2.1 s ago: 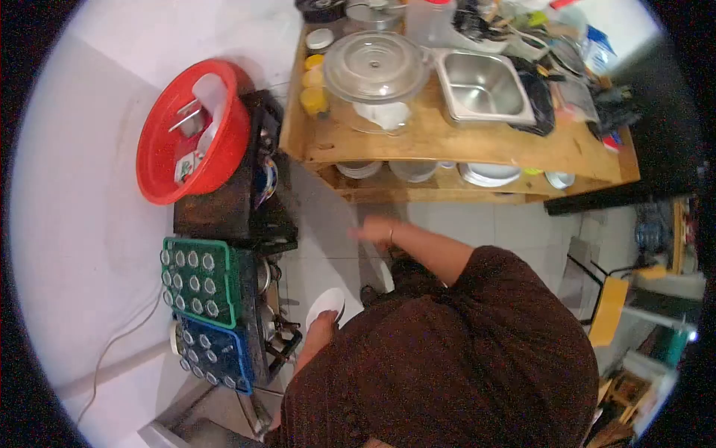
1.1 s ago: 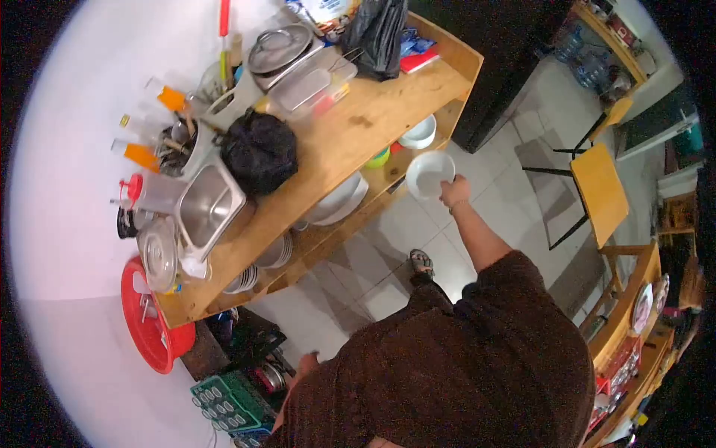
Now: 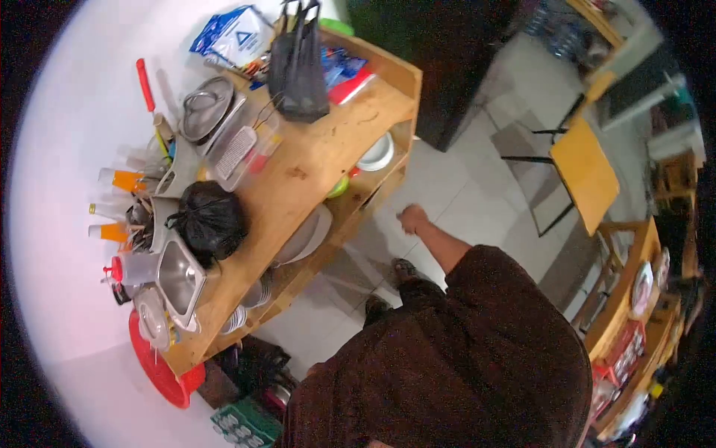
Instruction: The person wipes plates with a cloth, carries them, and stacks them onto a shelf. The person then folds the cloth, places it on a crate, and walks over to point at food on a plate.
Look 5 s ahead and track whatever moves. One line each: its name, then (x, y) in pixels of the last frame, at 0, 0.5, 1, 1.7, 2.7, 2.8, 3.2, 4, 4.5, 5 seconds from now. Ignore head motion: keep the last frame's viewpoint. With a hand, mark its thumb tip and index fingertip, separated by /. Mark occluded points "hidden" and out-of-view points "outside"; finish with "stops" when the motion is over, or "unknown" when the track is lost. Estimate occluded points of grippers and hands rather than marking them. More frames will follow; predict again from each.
pink cloth: (646, 288) (646, 288) (646, 288) (646, 288) (649, 290) (644, 289) (648, 294) (641, 297) (657, 277) (653, 295)
white square plate: (642, 289) (642, 289) (642, 289) (642, 289) (644, 290) (642, 289) (640, 287) (640, 282) (646, 284) (661, 278)
left hand: (326, 357)/(328, 357) (328, 308)/(325, 305) unknown
right hand: (395, 215)/(403, 224) (497, 347)/(500, 345) (492, 389)/(488, 393) (542, 362)/(538, 366) (646, 290)/(651, 291) (640, 286)/(646, 288) (651, 300)/(650, 301) (645, 299)/(640, 303) (657, 269)/(661, 269) (656, 296)/(654, 302)

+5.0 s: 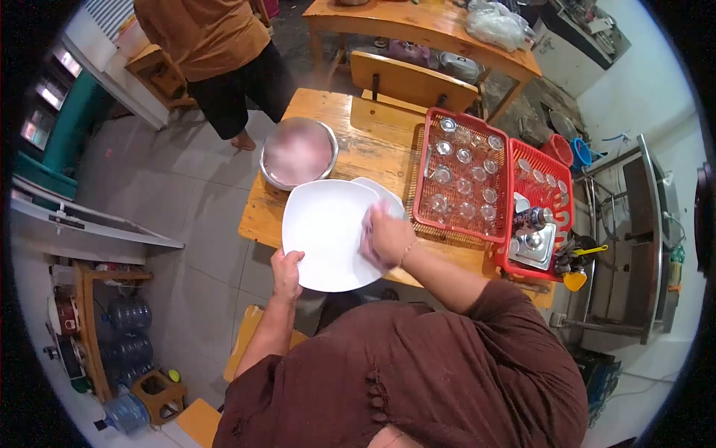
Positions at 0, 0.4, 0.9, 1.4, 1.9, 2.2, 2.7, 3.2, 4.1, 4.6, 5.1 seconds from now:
pink cloth: (373, 233) (405, 269) (459, 184) (382, 258) (390, 287) (381, 307) (366, 299) (404, 269) (417, 267) (418, 273) (478, 299)
white square plate: (333, 235) (356, 247) (373, 254) (388, 247) (372, 230) (409, 254) (402, 250) (387, 260) (391, 253) (375, 236) (375, 246)
left hand: (301, 251)/(306, 237) (312, 246)/(319, 240) (322, 250)/(336, 246) (356, 251)/(356, 239) (329, 241)/(330, 229) (366, 263)/(358, 236) (353, 264)/(351, 247) (349, 262)/(351, 249) (349, 250)/(353, 240) (335, 240)/(336, 229) (309, 276)/(321, 241)
right hand: (373, 230)/(381, 215) (430, 245)/(429, 247) (430, 231)/(433, 207) (361, 274)/(366, 240) (388, 276)/(379, 264) (347, 263)/(338, 233) (349, 269)/(340, 241) (414, 209)/(424, 187) (397, 214)/(384, 195) (380, 295)/(370, 270) (447, 247)/(432, 242)

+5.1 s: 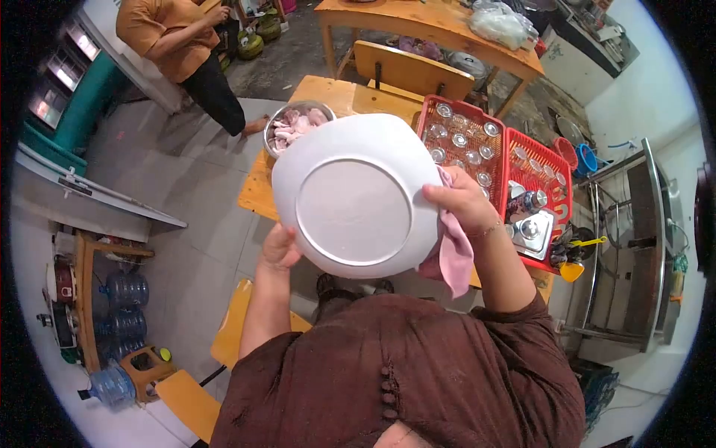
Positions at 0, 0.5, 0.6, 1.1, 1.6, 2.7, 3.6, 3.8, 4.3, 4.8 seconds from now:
pink cloth: (453, 246) (320, 187) (291, 207) (393, 205) (309, 155) (311, 144) (348, 174) (396, 205) (431, 203) (513, 229)
white square plate: (356, 199) (334, 216) (339, 219) (293, 197) (304, 196) (314, 201) (337, 233) (350, 230) (386, 191) (443, 241)
left hand: (291, 224)/(308, 198) (320, 231)/(327, 198) (325, 229)/(324, 197) (248, 203)/(259, 176) (281, 194)/(289, 169) (299, 205)/(304, 170) (305, 223)/(335, 199) (313, 222)/(334, 196) (363, 193)/(367, 171) (389, 229)/(398, 212)
right hand: (418, 186)/(406, 187) (316, 200)/(319, 177) (294, 203)/(292, 176) (397, 186)/(390, 185) (317, 158)/(336, 124) (283, 170)/(297, 152) (327, 135)/(345, 131) (383, 147)/(386, 150) (381, 249)/(382, 235) (509, 223)/(488, 218)

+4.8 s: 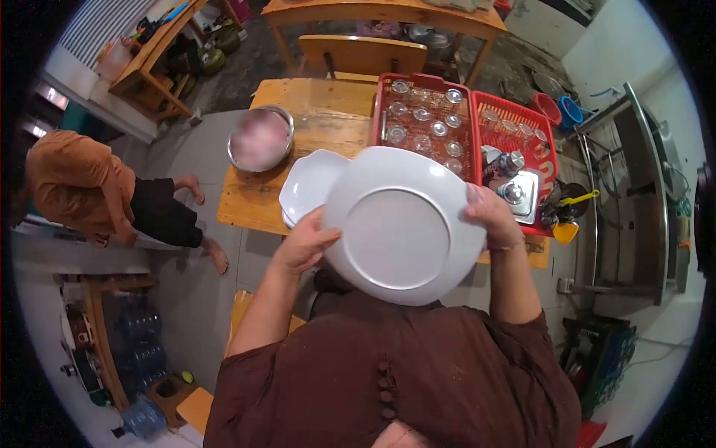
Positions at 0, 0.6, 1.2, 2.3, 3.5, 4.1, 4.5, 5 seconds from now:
pink cloth: (474, 202) (453, 179) (445, 157) (315, 196) (317, 158) (267, 200) (318, 181) (287, 116)
white square plate: (401, 226) (433, 141) (437, 131) (442, 138) stops
white square plate: (311, 188) (325, 194) (322, 203) (310, 198) (293, 188) (257, 185) (281, 163) (289, 164)
left hand: (338, 224)/(349, 204) (307, 210)/(287, 216) (292, 219)/(284, 218) (285, 188)/(289, 184) (266, 158)/(277, 158) (243, 139)/(262, 149) (238, 173)/(258, 141) (259, 185)/(272, 151)
right hand: (466, 196)/(445, 193) (440, 206)/(446, 190) (416, 155)/(416, 152) (313, 172)/(332, 153) (309, 165)/(311, 148) (272, 222)/(265, 203) (371, 125)/(359, 130) (267, 141)/(277, 128)

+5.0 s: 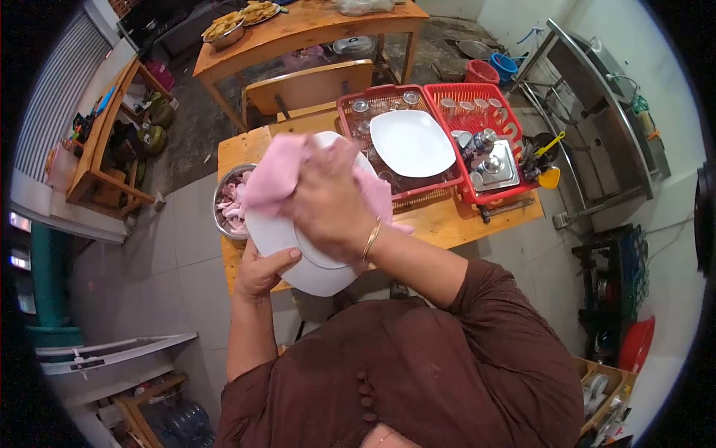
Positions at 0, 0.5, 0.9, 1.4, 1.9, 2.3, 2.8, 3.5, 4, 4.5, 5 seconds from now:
pink cloth: (296, 174) (362, 158) (412, 194) (413, 158) (387, 195) (429, 226) (406, 195) (413, 151) (374, 229) (405, 218) (434, 182)
white square plate: (311, 218) (358, 235) (378, 220) (393, 242) (385, 262) (397, 257) (394, 246) (363, 231) (404, 245) (347, 212) (364, 236)
left hand: (294, 250)/(288, 212) (340, 258)/(329, 213) (351, 226)/(345, 199) (371, 263)/(354, 221) (376, 286)/(357, 249) (358, 332)/(361, 255) (360, 260)/(353, 227) (328, 275)/(313, 239) (381, 272)/(346, 227) (313, 236)/(312, 218) (309, 278)/(305, 245)
right hand: (288, 205)/(288, 188) (351, 180)/(350, 168) (379, 236)/(374, 231) (408, 194)/(395, 178) (367, 205)/(346, 180) (391, 165)/(383, 166) (408, 164)/(393, 153) (421, 163)/(416, 153) (371, 252)/(351, 226) (376, 278)/(362, 258) (423, 139)/(417, 125)

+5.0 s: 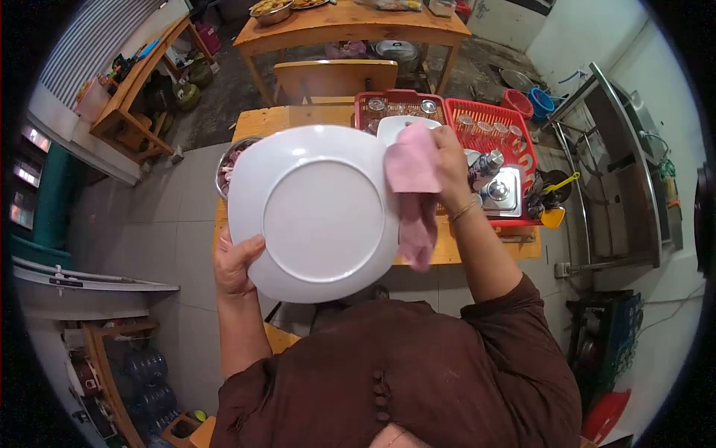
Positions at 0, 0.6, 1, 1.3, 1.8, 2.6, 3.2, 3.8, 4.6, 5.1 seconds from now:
pink cloth: (414, 185) (295, 210) (236, 196) (243, 151) (291, 214) (441, 217) (451, 199) (394, 227) (309, 207) (273, 211)
white square plate: (315, 213) (250, 196) (257, 196) (239, 208) (262, 169) (411, 167) (419, 142) stops
white square plate: hidden hidden hidden hidden (313, 232) (313, 232) (313, 232) (315, 224) (310, 231) (287, 221)
left hand: (257, 239)/(265, 210) (195, 182)/(240, 168) (215, 191)/(228, 178) (208, 204)/(220, 191) (227, 164)/(229, 148) (374, 138)/(368, 139) (374, 151)/(368, 152) (297, 234)/(277, 232) (267, 222)/(277, 222) (248, 203)/(258, 201)
right hand: (410, 138)/(410, 125) (281, 248)/(262, 223) (213, 214)/(204, 167) (256, 158)/(244, 124) (297, 240)/(289, 211) (448, 192)/(440, 194) (455, 178)/(449, 180) (384, 214)/(387, 222) (290, 226)/(294, 209) (271, 210)/(266, 191)

